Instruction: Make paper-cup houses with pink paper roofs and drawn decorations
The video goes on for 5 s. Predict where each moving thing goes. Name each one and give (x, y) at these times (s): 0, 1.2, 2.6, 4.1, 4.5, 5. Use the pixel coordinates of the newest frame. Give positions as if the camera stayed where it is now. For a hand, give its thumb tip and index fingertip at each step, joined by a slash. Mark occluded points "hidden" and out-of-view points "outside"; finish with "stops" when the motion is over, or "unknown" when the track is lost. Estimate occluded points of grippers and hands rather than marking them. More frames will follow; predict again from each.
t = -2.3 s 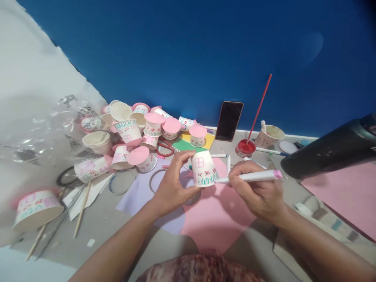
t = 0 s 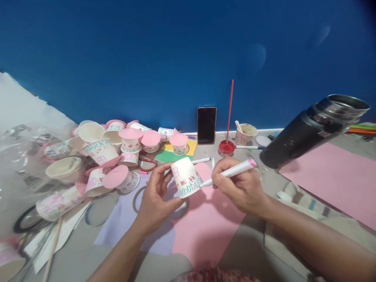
white marker with pink end: (231, 172) (208, 169) (222, 186) (237, 175) (236, 180) (241, 172)
left hand: (187, 193)/(173, 167) (189, 207)/(182, 164) (177, 196)/(172, 165) (183, 195)/(171, 165) (184, 195)/(173, 165) (184, 192)/(170, 163)
right hand: (214, 173)/(214, 182) (198, 207)/(194, 156) (207, 189)/(201, 192) (220, 176)/(214, 186) (219, 180)/(212, 189) (226, 171)/(219, 181)

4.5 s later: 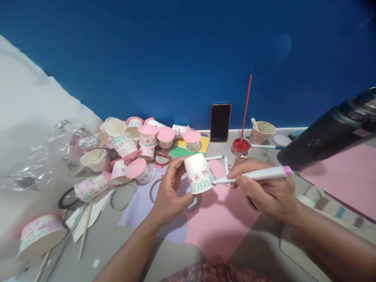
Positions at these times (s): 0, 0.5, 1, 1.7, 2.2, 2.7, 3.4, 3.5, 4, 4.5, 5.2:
white paper cup with drawn grass and windows: (199, 173) (200, 170) (200, 172) (201, 170) (201, 169) (202, 168) (213, 178) (212, 182) (195, 177) (194, 181) (199, 179)
white marker with pink end: (255, 175) (261, 168) (261, 171) (263, 168) (263, 168) (263, 162) (223, 168) (222, 171) (254, 176) (244, 184) (250, 181)
left hand: (199, 189)/(189, 160) (199, 186)/(185, 158) (200, 188)/(186, 158) (198, 189)/(184, 156) (198, 190)/(184, 156) (199, 190)/(185, 156) (200, 210)/(194, 157) (200, 212)/(194, 158) (193, 192)/(191, 159) (194, 194)/(193, 161) (194, 195)/(191, 161)
right hand: (237, 175)/(229, 183) (244, 166)/(236, 176) (242, 169)/(236, 180) (243, 169)/(236, 178) (243, 167)/(237, 177) (245, 162)/(237, 169) (212, 199)/(208, 160) (214, 199)/(206, 163) (231, 181)/(225, 179) (224, 189)/(217, 190) (229, 185)/(223, 189)

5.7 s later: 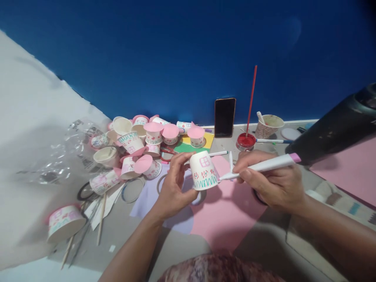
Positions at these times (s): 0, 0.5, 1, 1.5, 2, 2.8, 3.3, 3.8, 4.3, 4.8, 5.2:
white paper cup with drawn grass and windows: (204, 171) (205, 172) (204, 172) (204, 171) (204, 172) (217, 157) (220, 160) (220, 160) (220, 160) (220, 160) (221, 156)
white marker with pink end: (261, 167) (255, 175) (259, 172) (264, 168) (268, 165) (301, 139) (309, 131) (238, 159) (235, 166) (278, 119) (282, 140)
teal marker cap: hidden hidden hidden hidden hidden hidden (196, 167) (200, 169) (207, 174) (239, 125) (268, 136)
left hand: (201, 187)/(193, 155) (203, 188)/(194, 156) (202, 187)/(194, 156) (203, 186)/(194, 156) (205, 186)/(195, 156) (215, 168)/(229, 154) (194, 166)/(198, 162) (201, 170)/(201, 171) (208, 175)/(208, 175) (218, 170)/(216, 152) (215, 171)/(221, 147)
right hand: (238, 169)/(235, 178) (233, 178)/(227, 182) (236, 174)/(233, 182) (239, 170)/(237, 178) (242, 167)/(240, 176) (271, 138)/(260, 133) (276, 130)/(267, 139) (229, 160)/(225, 164) (224, 168)/(221, 170) (267, 120)/(259, 121) (289, 143)/(276, 140)

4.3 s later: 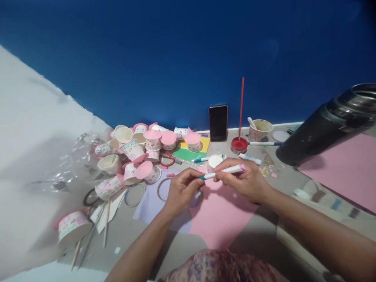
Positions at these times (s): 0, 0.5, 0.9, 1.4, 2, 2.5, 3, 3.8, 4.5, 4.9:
white paper cup with drawn grass and windows: (215, 163) (215, 163) (216, 160) (219, 159) (214, 143) (176, 156) (197, 160) (183, 157) (186, 163) (186, 163)
white marker with pink end: (225, 172) (258, 129) (269, 145) (265, 159) stops
teal marker cap: (203, 178) (230, 132) (259, 140) (259, 149) stops
white marker with blue cap: (203, 159) (203, 159) hidden hidden hidden (204, 159) (210, 157) (256, 170) (263, 172) (263, 172)
pink paper sheet with scalloped cut edge: (222, 210) (222, 210) (222, 210) (222, 210) (222, 210) (222, 210) (222, 210) (222, 210) (226, 201) (231, 207)
black-handled scissors: (252, 189) (252, 189) (252, 189) (252, 189) (252, 189) (252, 189) (252, 189) (252, 189) (250, 182) (262, 180)
left hand: (202, 179)/(203, 179) (212, 174)/(210, 158) (211, 175)/(216, 152) (219, 174)/(209, 148) (213, 153)/(208, 135) (181, 165)/(165, 146) (197, 169)/(190, 150) (181, 169)/(178, 151) (222, 213)/(224, 186) (220, 230)/(233, 205)
right hand: (215, 173)/(213, 175) (251, 130)/(246, 129) (275, 148)/(265, 144) (263, 166)/(260, 156) (243, 187)/(242, 188) (214, 159)/(212, 161) (220, 160)/(218, 160) (259, 179)/(256, 181) (257, 187)/(257, 186) (267, 183)/(272, 185)

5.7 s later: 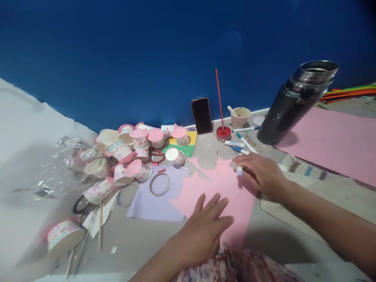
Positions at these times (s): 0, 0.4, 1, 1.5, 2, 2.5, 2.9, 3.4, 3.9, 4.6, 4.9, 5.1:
white marker with lavender end: (240, 168) (259, 154) (252, 143) (225, 159) (215, 181) (215, 183) (219, 177) (232, 156) (221, 168) (214, 169) (210, 170) (210, 171)
pink paper sheet with scalloped cut edge: (219, 197) (226, 198) (235, 210) (231, 206) (224, 202) (230, 205) stops
metal bangle ring: (160, 184) (160, 184) (160, 184) (160, 184) (160, 184) (160, 185) (163, 184) (208, 180) (207, 180) stops
left hand: (219, 235)/(234, 220) (233, 234)/(227, 194) (233, 241)/(242, 207) (221, 228)/(227, 197) (228, 225)/(229, 194) (164, 190)/(154, 174) (166, 189)/(157, 173) (213, 193)/(206, 167) (198, 194)/(204, 192) (199, 198)/(206, 188) (197, 198)/(204, 192) (198, 198)/(203, 193)
right hand: (240, 169)/(232, 167) (253, 154)/(246, 154) (249, 141)/(236, 144) (222, 157)/(220, 162) (221, 185)/(207, 180) (224, 186)/(209, 183) (222, 184)/(210, 178) (226, 158)/(222, 156) (229, 179)/(216, 174) (227, 180)/(212, 174) (218, 184)/(210, 174) (217, 184)/(210, 173)

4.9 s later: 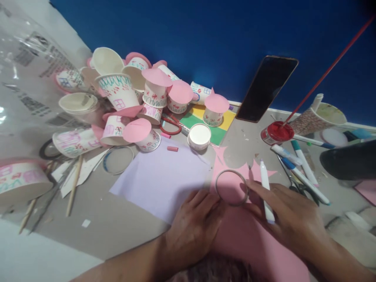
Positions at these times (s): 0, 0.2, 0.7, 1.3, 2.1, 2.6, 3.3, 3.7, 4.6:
white marker with lavender end: (267, 191) (266, 192) (264, 191) (263, 190) (272, 178) (233, 138) (266, 180) (263, 180) (261, 178)
pink paper sheet with scalloped cut edge: (250, 231) (250, 231) (250, 231) (250, 231) (250, 231) (251, 219) stops
right hand: (249, 202)/(246, 185) (248, 200)/(246, 183) (268, 198)/(246, 180) (267, 197)/(246, 180) (264, 184)/(255, 173) (223, 155)/(228, 144) (251, 188)/(250, 179) (247, 199)/(244, 181) (245, 197)/(243, 180)

